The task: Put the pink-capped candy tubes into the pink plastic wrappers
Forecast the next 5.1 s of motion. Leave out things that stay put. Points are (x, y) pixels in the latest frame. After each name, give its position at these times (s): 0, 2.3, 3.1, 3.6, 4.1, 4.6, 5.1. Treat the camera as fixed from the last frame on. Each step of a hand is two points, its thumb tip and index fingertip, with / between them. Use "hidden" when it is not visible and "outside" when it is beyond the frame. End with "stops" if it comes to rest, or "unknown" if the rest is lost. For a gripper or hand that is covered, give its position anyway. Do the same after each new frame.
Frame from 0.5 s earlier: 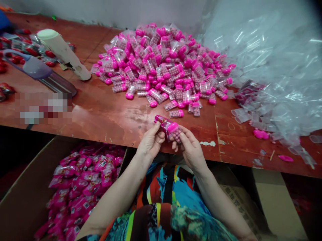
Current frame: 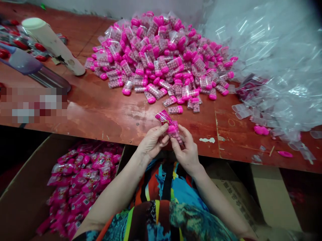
pink-capped candy tube: (175, 133) hidden (164, 134) (167, 134) (167, 134) (168, 133) (167, 137)
bunch of pink plastic wrappers: (164, 119) (154, 128) (162, 123) (163, 123) (163, 126) stops
left hand: (170, 123)/(167, 135) (167, 133)/(167, 143) (170, 130)/(169, 139) (169, 129)/(170, 138) (164, 125)/(162, 137) (165, 127)/(162, 140) (166, 128)/(166, 140)

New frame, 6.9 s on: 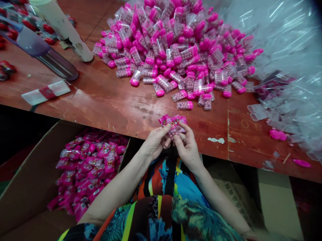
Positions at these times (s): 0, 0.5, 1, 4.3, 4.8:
bunch of pink plastic wrappers: (172, 122) (172, 123) (173, 124) (180, 118) (173, 116)
left hand: (174, 124)/(175, 134) (172, 125)/(169, 136) (172, 127)/(171, 138) (186, 113)/(177, 123) (170, 103)/(165, 108)
right hand: (174, 136)/(177, 124) (171, 138)/(174, 124) (169, 140)/(173, 126) (183, 114)/(182, 107) (181, 101)/(184, 102)

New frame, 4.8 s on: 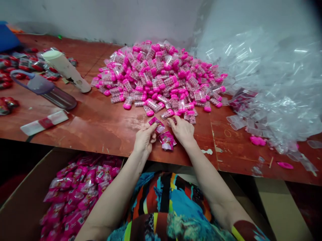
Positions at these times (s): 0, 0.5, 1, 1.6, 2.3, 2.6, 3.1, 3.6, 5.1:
pink-capped candy tube: (173, 120) (187, 121) (173, 139) (172, 142) (171, 143) (171, 143) (171, 143) (170, 143) hidden
bunch of pink plastic wrappers: (163, 134) (164, 134) (162, 132) (163, 129) (164, 132) (163, 133) (163, 133) (162, 133) (167, 141)
left hand: (159, 123)/(155, 127) (158, 126)/(154, 131) (159, 127)/(157, 132) (171, 132)/(169, 143) (174, 138)/(169, 149) (170, 135)/(167, 145) (172, 137)/(167, 146) (170, 139)/(165, 149) unknown
right hand: (170, 119)/(173, 119) (184, 126)/(184, 116) (175, 139)/(171, 136) (172, 143)/(172, 131) unknown

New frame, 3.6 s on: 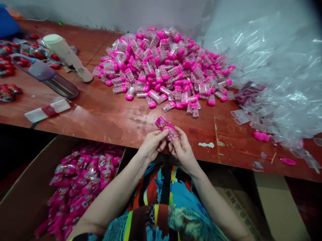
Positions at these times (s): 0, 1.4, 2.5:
pink-capped candy tube: (171, 133) hidden (130, 116)
pink-capped candy tube: (169, 106) (167, 106) (191, 120)
bunch of pink plastic wrappers: (163, 125) (168, 133) (170, 133)
right hand: (172, 138)/(173, 128) (172, 105)/(169, 105) (182, 125)/(185, 119)

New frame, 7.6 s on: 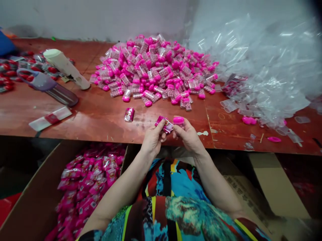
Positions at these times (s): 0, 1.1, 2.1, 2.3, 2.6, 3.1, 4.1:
pink-capped candy tube: (178, 124) hidden (172, 132) (171, 132) (171, 132) (171, 131) (167, 134)
left hand: (168, 119)/(167, 127) (163, 121)/(163, 129) (176, 130)/(175, 138) (176, 129)/(174, 135) (175, 126)/(172, 134) (173, 127)/(173, 136) (168, 128)/(168, 137)

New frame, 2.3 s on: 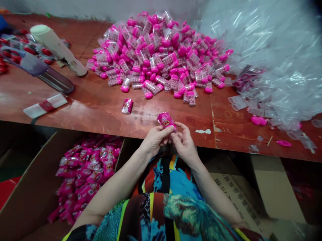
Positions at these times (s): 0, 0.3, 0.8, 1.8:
left hand: (176, 126)/(174, 132) (175, 122)/(171, 131) (173, 124)/(172, 133) (167, 124)/(167, 133)

